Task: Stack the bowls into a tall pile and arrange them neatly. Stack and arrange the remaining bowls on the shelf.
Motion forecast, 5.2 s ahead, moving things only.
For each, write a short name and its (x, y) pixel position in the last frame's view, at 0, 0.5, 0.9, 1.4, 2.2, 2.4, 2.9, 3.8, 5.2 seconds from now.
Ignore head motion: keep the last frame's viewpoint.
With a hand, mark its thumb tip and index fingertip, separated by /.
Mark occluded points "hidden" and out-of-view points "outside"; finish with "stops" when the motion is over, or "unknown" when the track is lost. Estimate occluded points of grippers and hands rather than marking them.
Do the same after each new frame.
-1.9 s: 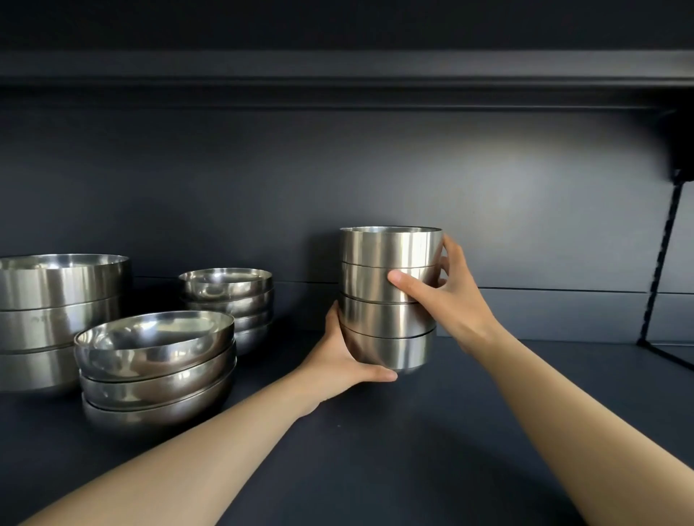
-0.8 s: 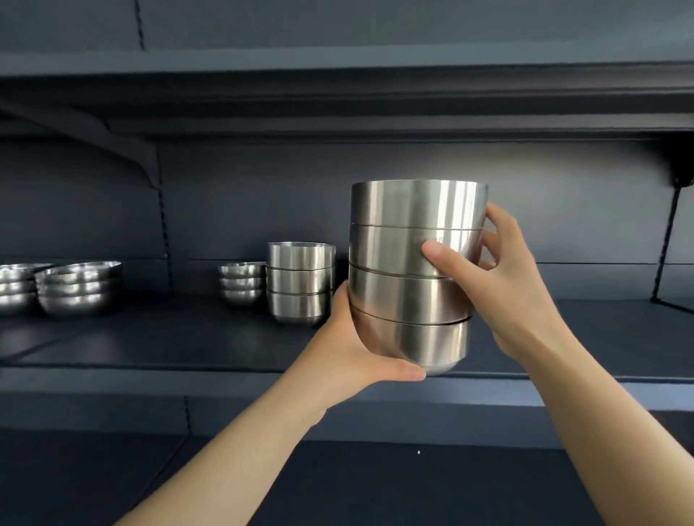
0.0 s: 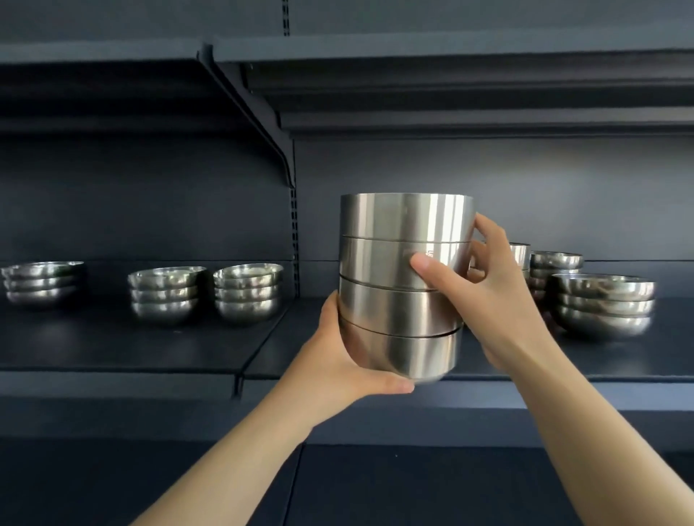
stack of four straight-sided steel bowls: (403, 286) (273, 282) (140, 280) outside outside outside outside outside outside
left hand: (420, 391)/(362, 280) (276, 377)/(249, 277) (131, 371)/(130, 280) outside outside outside outside outside outside
right hand: (419, 264)/(457, 205) (256, 258)/(317, 200) (94, 258)/(183, 200) outside outside outside outside outside outside

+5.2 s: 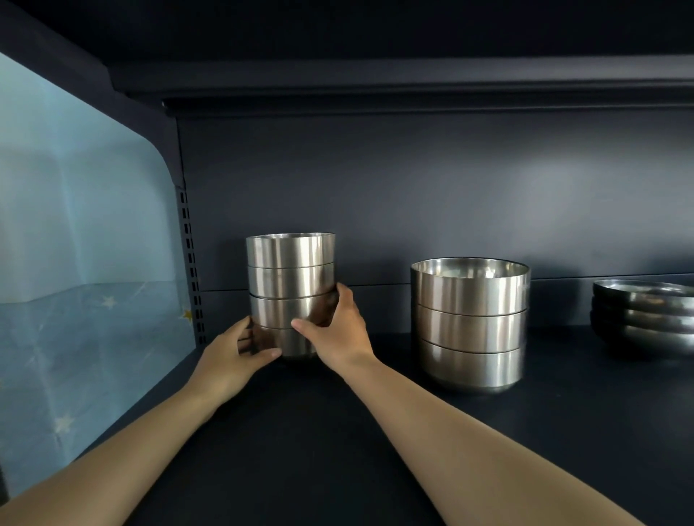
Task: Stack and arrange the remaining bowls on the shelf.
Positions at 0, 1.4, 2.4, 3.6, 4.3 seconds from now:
stack of three straight-sided steel bowls: (470, 324) (462, 311) (410, 303) (418, 301) (418, 301)
left hand: (283, 350)/(271, 316) (482, 372)/(424, 303) (407, 348)/(359, 303) outside/(688, 344) outside
right hand: (293, 319)/(336, 279) (493, 321)/(497, 245) (422, 312)/(449, 244) outside outside

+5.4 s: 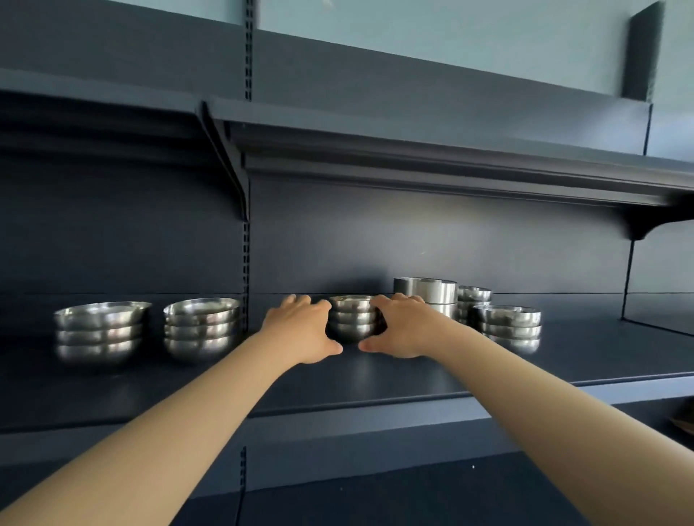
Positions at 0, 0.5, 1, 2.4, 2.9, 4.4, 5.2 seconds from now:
stack of three straight-sided steel bowls: (427, 297) (427, 297) (420, 316) (322, 309) (25, 342) outside outside
left hand: (341, 343)/(327, 302) (410, 318)/(390, 287) (440, 317)/(398, 269) (351, 359)/(289, 297) outside outside outside
right hand: (357, 342)/(367, 298) (442, 307)/(444, 279) (451, 297)/(452, 271) (343, 311)/(341, 265) outside/(39, 271) outside outside

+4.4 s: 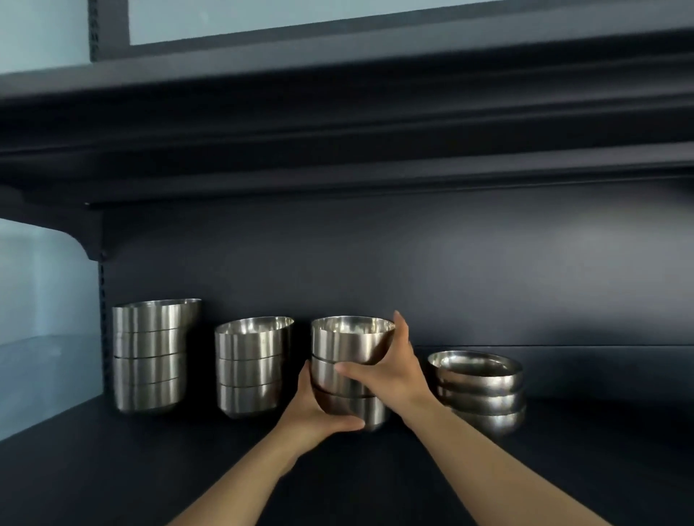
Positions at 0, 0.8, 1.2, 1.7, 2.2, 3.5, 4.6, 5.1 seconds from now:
stack of three small rounded steel bowls: (479, 389) (479, 389) (479, 389) (479, 389) (484, 388) (574, 382) (574, 382) hidden
left hand: (369, 426)/(317, 354) (354, 407)/(310, 362) (352, 409)/(312, 363) (453, 439)/(404, 381) (493, 442)/(473, 405) outside/(658, 430) outside outside
right hand: (335, 364)/(396, 306) (350, 370)/(390, 329) (353, 369)/(394, 330) (480, 377)/(504, 314) (524, 418)/(516, 359) outside outside outside

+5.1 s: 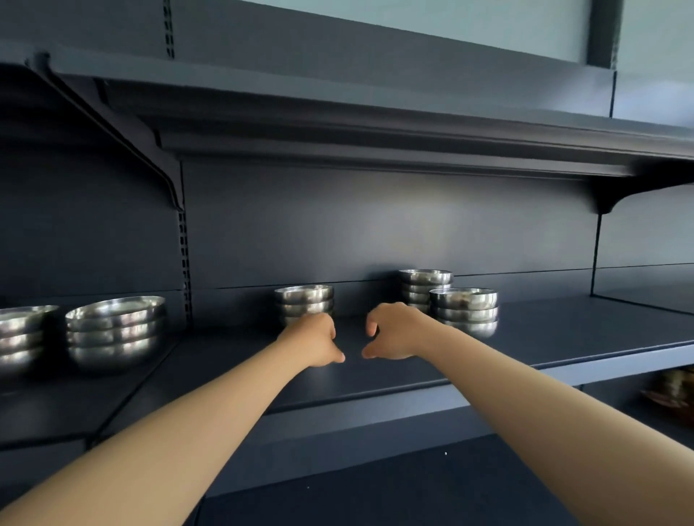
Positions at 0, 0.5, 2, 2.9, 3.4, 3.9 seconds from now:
left hand: (343, 356)/(331, 345) (399, 334)/(381, 317) (475, 320)/(453, 311) (441, 303)/(407, 289) (443, 312)/(403, 291) (444, 310)/(402, 290)
right hand: (362, 352)/(371, 337) (402, 331)/(401, 318) (479, 283)/(475, 272) (431, 288)/(437, 283) (432, 288)/(433, 284) (434, 291)/(434, 278)

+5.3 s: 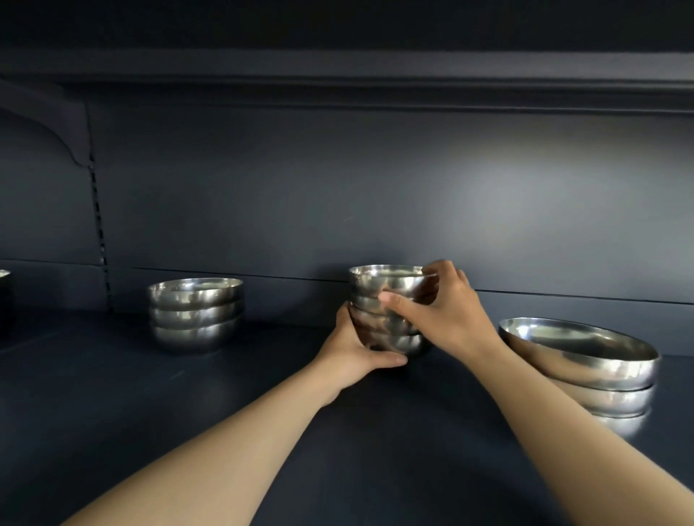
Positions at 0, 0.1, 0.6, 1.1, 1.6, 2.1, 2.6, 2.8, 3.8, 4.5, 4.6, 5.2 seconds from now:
stack of four small rounded steel bowls: (390, 309) (384, 297) outside outside outside outside outside outside outside outside outside outside
left hand: (405, 363)/(370, 305) (400, 352)/(363, 293) outside/(8, 309) outside outside outside outside outside outside outside outside outside
right hand: (380, 295)/(417, 267) (370, 285)/(412, 249) outside/(12, 251) outside outside outside outside outside outside outside outside outside

